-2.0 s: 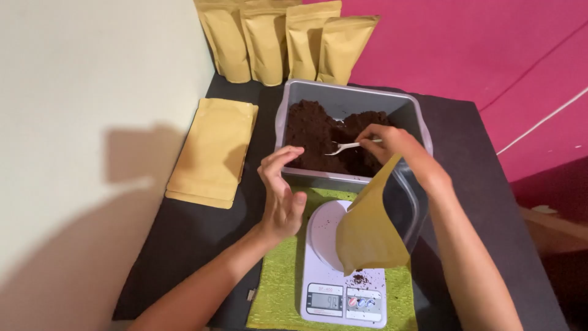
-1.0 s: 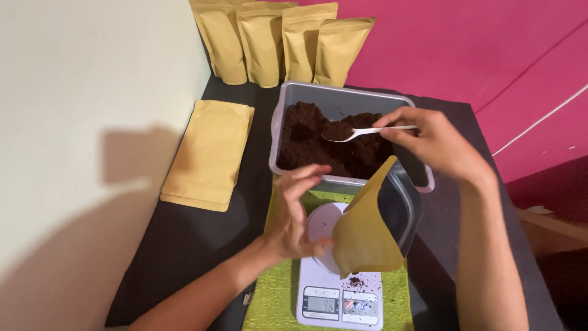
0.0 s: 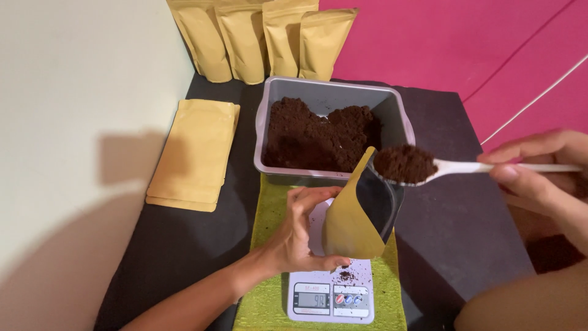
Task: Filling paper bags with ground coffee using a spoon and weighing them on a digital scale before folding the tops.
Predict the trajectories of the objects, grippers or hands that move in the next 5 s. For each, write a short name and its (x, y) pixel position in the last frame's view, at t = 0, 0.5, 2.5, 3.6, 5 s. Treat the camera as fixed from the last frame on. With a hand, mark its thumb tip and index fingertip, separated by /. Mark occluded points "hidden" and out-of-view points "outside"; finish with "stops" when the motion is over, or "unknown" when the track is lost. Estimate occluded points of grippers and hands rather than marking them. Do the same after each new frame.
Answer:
white plastic spoon: (469, 167) (455, 194) (437, 118) (344, 117) (312, 130)
left hand: (347, 266)/(326, 197) (348, 273)/(327, 194) (272, 159)/(265, 133) stops
right hand: (497, 170)/(488, 161) (483, 199)/(471, 187) (464, 119)/(452, 117) (355, 119)/(351, 115) (339, 135)/(324, 130)

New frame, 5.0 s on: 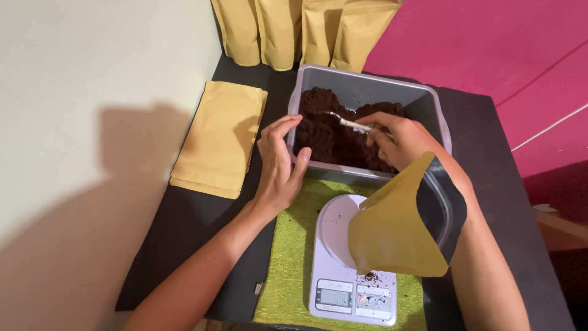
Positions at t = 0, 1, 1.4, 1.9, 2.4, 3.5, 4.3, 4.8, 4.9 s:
white plastic spoon: (349, 123) (355, 139) (349, 113) (352, 136) (348, 114) (348, 133) (396, 121) (463, 123) (480, 126)
left hand: (306, 148)/(301, 122) (305, 147)/(301, 122) (305, 149)/(300, 123) (305, 150)/(301, 124) (306, 150)/(302, 124) (310, 154)/(303, 127) (380, 287)/(365, 189) (382, 283)/(367, 194) (382, 277)/(365, 195)
right hand: (378, 131)/(361, 124) (364, 137)/(357, 136) (370, 122)/(368, 113) (358, 138)/(355, 136) (367, 125)/(363, 115) (363, 130)/(357, 129) (411, 119)/(402, 121) (488, 132)/(475, 124) (511, 133)/(497, 128)

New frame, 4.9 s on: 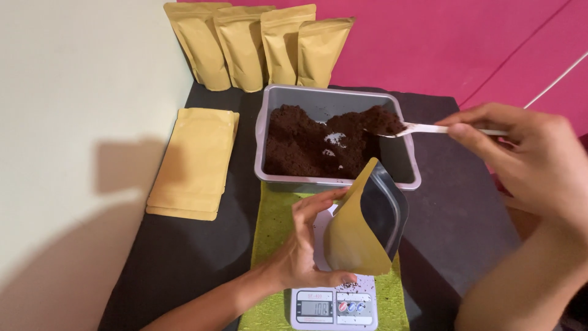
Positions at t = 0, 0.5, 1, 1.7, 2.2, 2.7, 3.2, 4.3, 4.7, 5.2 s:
white plastic spoon: (428, 129) (470, 181) (460, 207) (425, 206) (455, 157) (474, 126) (325, 162) (353, 123) (351, 145) (308, 158)
left hand: (353, 282)/(330, 204) (354, 272)/(328, 210) (354, 271)/(329, 212) (353, 271)/(328, 215) (331, 265)/(319, 195) (302, 221)/(296, 176) (270, 186)/(264, 154) (301, 222)/(293, 179) (298, 238)/(292, 190) (287, 218)/(280, 174)
right hand: (454, 133)/(443, 129) (507, 184)/(487, 174) (497, 214)/(470, 202) (474, 274)/(451, 210) unknown

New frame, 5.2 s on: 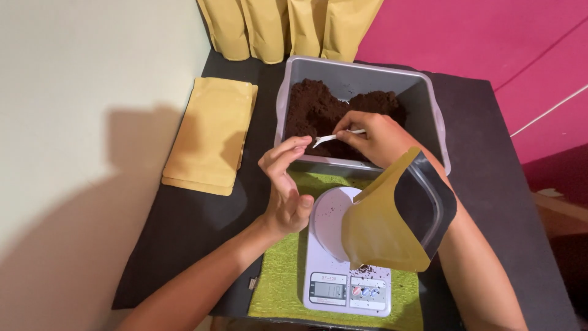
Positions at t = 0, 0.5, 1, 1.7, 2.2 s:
white plastic spoon: (331, 137) (373, 112) (408, 108) (522, 161) (493, 195)
left hand: (309, 199)/(303, 152) (337, 235)/(324, 175) (360, 279)/(345, 180) (378, 265)/(354, 190) (377, 263)/(350, 188)
right hand: (335, 134)/(336, 131) (390, 109)/(382, 112) (432, 112)/(422, 106) (578, 167)/(553, 161) (535, 200)/(511, 189)

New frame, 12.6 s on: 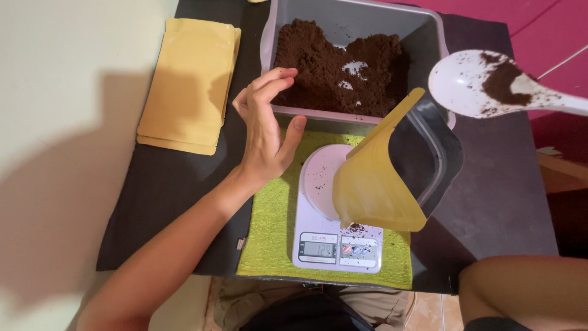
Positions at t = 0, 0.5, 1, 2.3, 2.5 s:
white plastic spoon: hidden hidden (524, 55) (309, 87) (311, 84)
left hand: (306, 117)/(294, 83) (344, 252)/(339, 150) (300, 139)/(287, 92) (300, 116)/(292, 85) (299, 117)/(293, 84)

